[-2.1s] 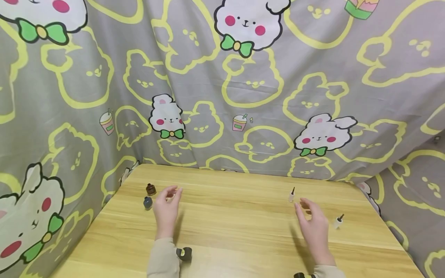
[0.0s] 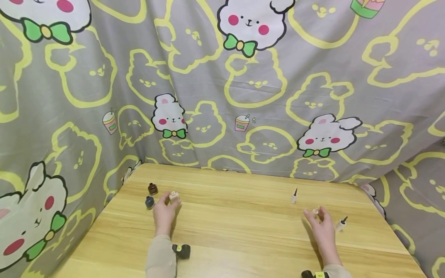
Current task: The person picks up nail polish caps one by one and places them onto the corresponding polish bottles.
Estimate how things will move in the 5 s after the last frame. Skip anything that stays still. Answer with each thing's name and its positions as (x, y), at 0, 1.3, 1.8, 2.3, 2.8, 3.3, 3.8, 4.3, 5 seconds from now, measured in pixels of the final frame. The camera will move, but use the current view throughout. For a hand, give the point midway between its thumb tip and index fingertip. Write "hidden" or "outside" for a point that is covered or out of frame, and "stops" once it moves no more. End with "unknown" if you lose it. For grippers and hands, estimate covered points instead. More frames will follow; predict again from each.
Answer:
pale beige nail polish bottle: (175, 197) (175, 198) (175, 198) (178, 196) (182, 193) (188, 189) (198, 189) (214, 192) (234, 200)
white cap with pale brush: (316, 212) (315, 213) (314, 213) (314, 212) (313, 209) (309, 205) (296, 203) (282, 205) (278, 205)
left hand: (172, 198) (174, 200) (175, 200) (177, 198) (182, 194) (189, 190) (199, 190) (215, 193) (237, 202)
right hand: (317, 210) (317, 215) (317, 215) (316, 214) (315, 211) (310, 207) (297, 204) (282, 206) (278, 206)

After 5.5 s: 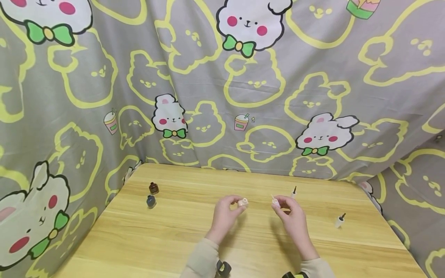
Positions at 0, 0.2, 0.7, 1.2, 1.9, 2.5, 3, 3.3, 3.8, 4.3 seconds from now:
pale beige nail polish bottle: (243, 202) (244, 203) (247, 206) (249, 207) (251, 209) (252, 210) (253, 212) stops
white cap with pale brush: (276, 202) (274, 203) (271, 205) (271, 206) (269, 208) (267, 210) (265, 211) stops
left hand: (245, 205) (247, 206) (251, 208) (252, 210) (254, 211) (255, 213) (257, 214) stops
right hand: (275, 203) (273, 203) (270, 205) (270, 209) (268, 211) (267, 211) (265, 213) (264, 215) (263, 216) (263, 212)

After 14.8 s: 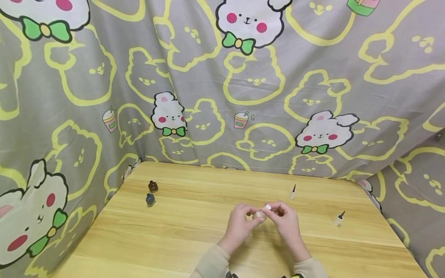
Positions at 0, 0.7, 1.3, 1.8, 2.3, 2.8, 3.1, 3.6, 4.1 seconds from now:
pale beige nail polish bottle: (260, 215) (260, 215) (255, 209) (246, 204) (236, 200) (228, 197) (223, 197) (218, 195) (215, 189)
white cap with pale brush: (267, 208) (268, 208) (259, 204) (249, 198) (239, 194) (230, 191) (226, 190) (221, 188) (218, 183)
left hand: (264, 218) (263, 218) (258, 211) (249, 204) (239, 199) (230, 197) (225, 196) (220, 195) (217, 188)
right hand: (266, 210) (266, 210) (269, 205) (276, 202) (287, 200) (302, 198) (309, 197) (321, 196) (332, 197)

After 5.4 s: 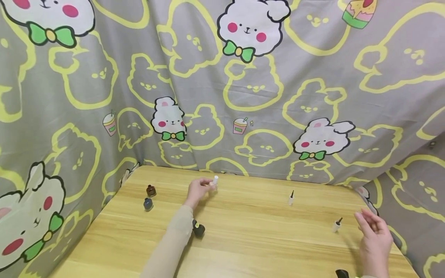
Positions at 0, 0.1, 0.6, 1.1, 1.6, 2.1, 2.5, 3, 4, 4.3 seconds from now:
left hand: (214, 185) (214, 185) (214, 188) (213, 188) (212, 188) (209, 188) (205, 189) (201, 198) (181, 205) (172, 206)
right hand: (364, 214) (364, 215) (358, 222) (352, 224) (342, 226) (338, 224) (337, 224) (334, 224) stops

